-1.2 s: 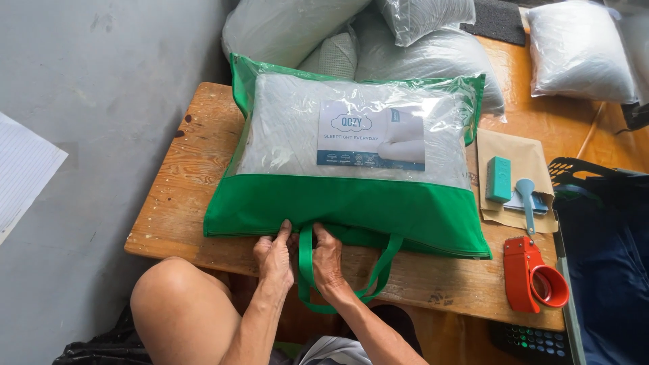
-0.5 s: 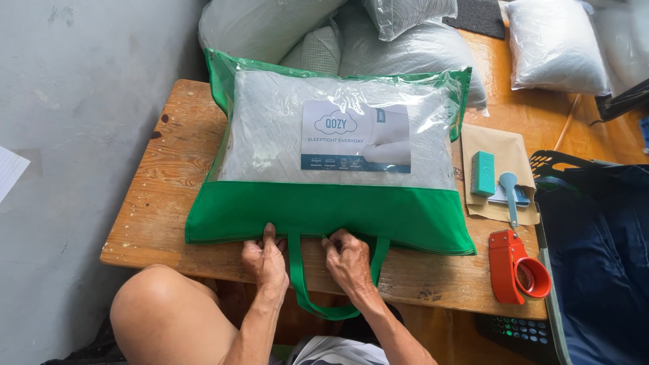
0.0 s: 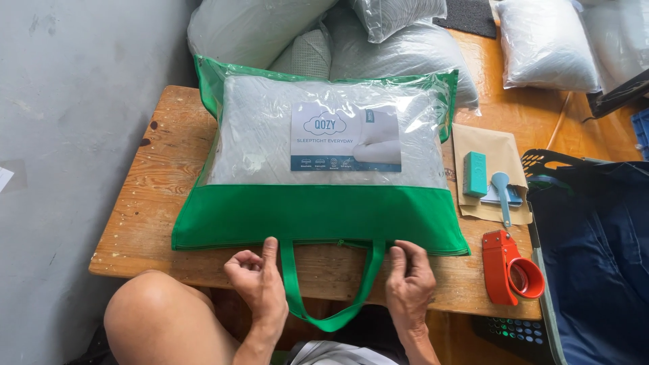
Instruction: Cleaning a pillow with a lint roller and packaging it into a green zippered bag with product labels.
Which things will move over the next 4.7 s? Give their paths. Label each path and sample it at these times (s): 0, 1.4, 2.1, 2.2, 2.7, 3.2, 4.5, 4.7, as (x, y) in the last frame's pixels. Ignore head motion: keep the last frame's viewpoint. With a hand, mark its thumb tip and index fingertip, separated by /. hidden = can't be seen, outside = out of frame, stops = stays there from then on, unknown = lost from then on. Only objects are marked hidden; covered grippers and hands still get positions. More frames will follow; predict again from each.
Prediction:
left hand: (271, 241)/(255, 255) (320, 231)/(324, 246) (318, 234)/(319, 235) (318, 235)/(319, 236) (318, 235)/(320, 236) (317, 235)/(315, 231) (312, 235)/(313, 232) (308, 234)/(307, 229)
right hand: (391, 250)/(391, 247) (391, 252)/(389, 259) (441, 257)/(443, 258) (446, 257)/(453, 258) (443, 253)/(446, 257) (430, 256)/(432, 258) (437, 269)/(434, 274) (458, 272)/(454, 278)

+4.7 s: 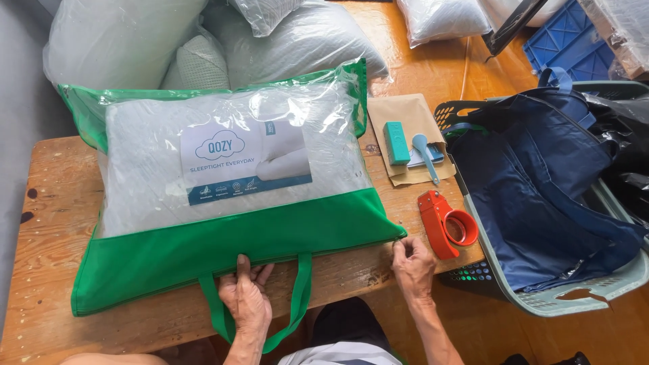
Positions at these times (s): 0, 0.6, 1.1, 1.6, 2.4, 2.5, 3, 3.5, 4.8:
pillow in green zippered bag: (233, 184) (214, 179) (217, 182) (209, 181) (204, 184) (203, 188) (209, 202) stops
small teal rectangular box: (396, 143) (396, 143) (393, 142) (352, 158) (317, 194) (323, 190) (328, 145) (278, 164) (303, 219)
left hand: (241, 257)/(240, 251) (204, 255)/(203, 261) (217, 255)/(214, 254) (191, 259)/(192, 262) (258, 210)/(224, 159) (239, 198)/(203, 151) (123, 230)/(73, 240) (253, 222)/(226, 152) (256, 238)/(225, 154)
right hand: (398, 243)/(396, 250) (338, 218)/(349, 195) (384, 155)/(399, 145) (352, 173)/(363, 160) (315, 211)/(328, 182) (318, 205)/(333, 176) (329, 158)/(333, 131) (279, 188)/(276, 154) (303, 236)/(307, 208)

